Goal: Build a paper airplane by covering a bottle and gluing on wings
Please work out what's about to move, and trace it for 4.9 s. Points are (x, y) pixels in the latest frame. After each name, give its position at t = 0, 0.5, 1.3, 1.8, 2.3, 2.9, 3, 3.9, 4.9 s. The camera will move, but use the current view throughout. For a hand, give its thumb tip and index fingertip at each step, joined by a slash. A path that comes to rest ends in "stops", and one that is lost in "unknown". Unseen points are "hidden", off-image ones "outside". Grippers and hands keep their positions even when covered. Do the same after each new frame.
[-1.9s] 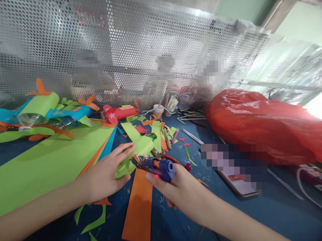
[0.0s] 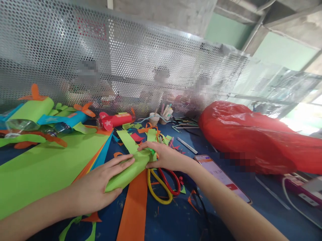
bottle wrapped in green paper: (131, 170) (130, 171) (127, 172) (122, 168) (123, 169) (125, 166) (125, 166) hidden (143, 161)
left hand: (117, 184)/(135, 160) (117, 183)/(136, 162) (116, 191)/(131, 170) (106, 189)/(120, 169) (106, 189)/(117, 171) (107, 191)/(113, 181) (107, 191)/(111, 182) unknown
right hand: (147, 167)/(138, 151) (147, 167)/(138, 156) (145, 166)/(139, 158) (144, 163)/(136, 154) (145, 163)/(139, 152) (118, 205)/(110, 174) (119, 203)/(112, 173) (161, 132)/(157, 140) (143, 162)/(143, 140)

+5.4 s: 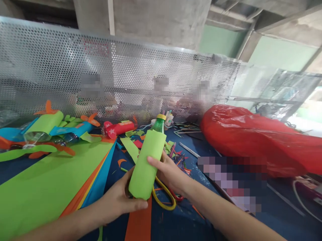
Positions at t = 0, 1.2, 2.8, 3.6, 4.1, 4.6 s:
bottle wrapped in green paper: (147, 161) (144, 163) (137, 155) (131, 155) (129, 146) (122, 148)
scissors with yellow and red handles: (165, 192) (165, 192) (165, 192) (157, 178) (157, 174) (153, 165)
left hand: (148, 204)/(146, 168) (148, 206)/(147, 169) (136, 171)/(142, 169) (135, 172)/(136, 161) (127, 158)/(125, 145) unknown
right hand: (146, 160)/(145, 148) (139, 173)/(140, 155) (151, 159)/(151, 164) (158, 173)/(155, 161) (152, 166)/(154, 163) (145, 178)/(145, 174)

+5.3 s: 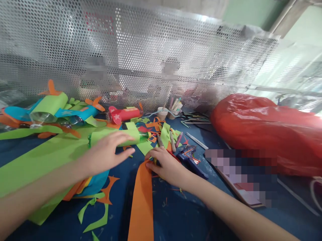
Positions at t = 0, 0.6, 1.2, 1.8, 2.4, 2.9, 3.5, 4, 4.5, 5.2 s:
bottle wrapped in green paper: (118, 137) (132, 132) stops
scissors with yellow and red handles: (161, 153) (162, 164) (162, 151) (168, 164) stops
orange paper strip: (142, 199) (132, 188) (122, 191) (116, 182) (119, 186) (125, 168) stops
green paper strip: (141, 143) (141, 143) (141, 143) (146, 152) (140, 163) (127, 186) (138, 181) (150, 194) (155, 200) (155, 200)
left hand: (134, 148)/(134, 139) (141, 168)/(139, 150) (137, 162)/(142, 161) (132, 155)/(133, 156) (134, 150)/(127, 163) (134, 160)/(130, 161) (141, 167)/(141, 161) (143, 174)/(138, 181) (143, 201)/(151, 186) (145, 208)/(153, 189)
right hand: (149, 163)/(146, 163) (154, 153)/(149, 151) (149, 162)/(147, 159) (150, 161)/(149, 162) (146, 177)/(138, 172) (150, 170)/(153, 169) (153, 149)/(149, 146) (151, 166)/(155, 168) (178, 141)/(176, 141) (171, 132)/(167, 132)

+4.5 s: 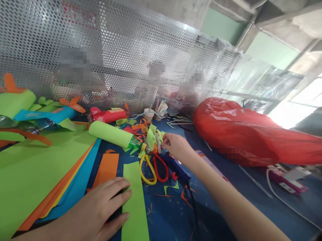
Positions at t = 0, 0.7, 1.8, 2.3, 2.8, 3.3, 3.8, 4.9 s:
beige marker pen: (158, 143) hidden (152, 153) (151, 158) (148, 159) (144, 173) (146, 193) (153, 172)
left hand: (126, 211)/(135, 193) (128, 219)/(137, 196) (147, 216)/(152, 186) (142, 210)/(149, 186) (125, 232)/(137, 196) (130, 184)/(133, 177) (128, 196)/(132, 198) (119, 196)/(128, 192)
right hand: (163, 142)/(161, 142) (155, 134)/(152, 134) (142, 151)/(144, 149) (140, 153)/(138, 150) (136, 155)/(137, 152) (131, 167)/(141, 171) (116, 202)/(137, 193) (139, 159)/(139, 165)

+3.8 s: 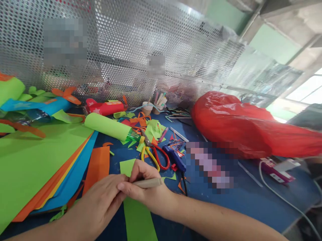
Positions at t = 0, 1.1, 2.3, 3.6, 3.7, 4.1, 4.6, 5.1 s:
beige marker pen: (144, 184) (152, 163) (139, 167) (147, 162) (148, 161) (149, 162) (151, 159) (139, 168)
left hand: (126, 187)/(130, 189) (117, 187)/(126, 183) (110, 210)/(132, 195) (108, 213)/(133, 192) stops
right hand: (114, 193)/(135, 184) (137, 151)/(138, 157) (124, 164)/(134, 166) (138, 158)/(144, 161) (139, 159)/(145, 162) (141, 160)/(146, 163) (141, 155)/(147, 160) (127, 164)/(134, 168)

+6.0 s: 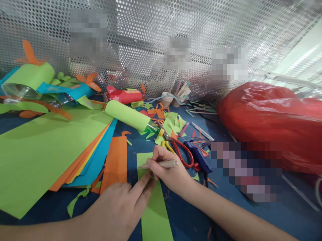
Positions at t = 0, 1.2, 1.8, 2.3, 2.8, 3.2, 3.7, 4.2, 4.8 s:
green paper strip: (154, 199) (154, 199) (154, 199) (154, 199) (157, 155) (152, 148) (152, 179) (139, 175) (154, 196)
beige marker pen: (160, 165) (172, 156) (176, 153) (176, 152) (185, 143) (190, 147) (183, 146) (184, 140) (164, 157)
left hand: (130, 201)/(152, 184) (128, 201)/(151, 187) (127, 202)/(153, 186) (128, 202)/(154, 189) (138, 148)/(138, 138) (137, 140)/(138, 144) (146, 150)/(142, 173) (150, 167)/(145, 175) (136, 196)/(158, 187)
right hand: (148, 159)/(156, 165) (165, 150)/(173, 156) (166, 145)/(173, 153) (166, 139)/(171, 148) (174, 138)/(173, 140) (172, 142)/(179, 137) (171, 153)/(171, 143) (171, 139)/(178, 133) (153, 162)/(149, 156)

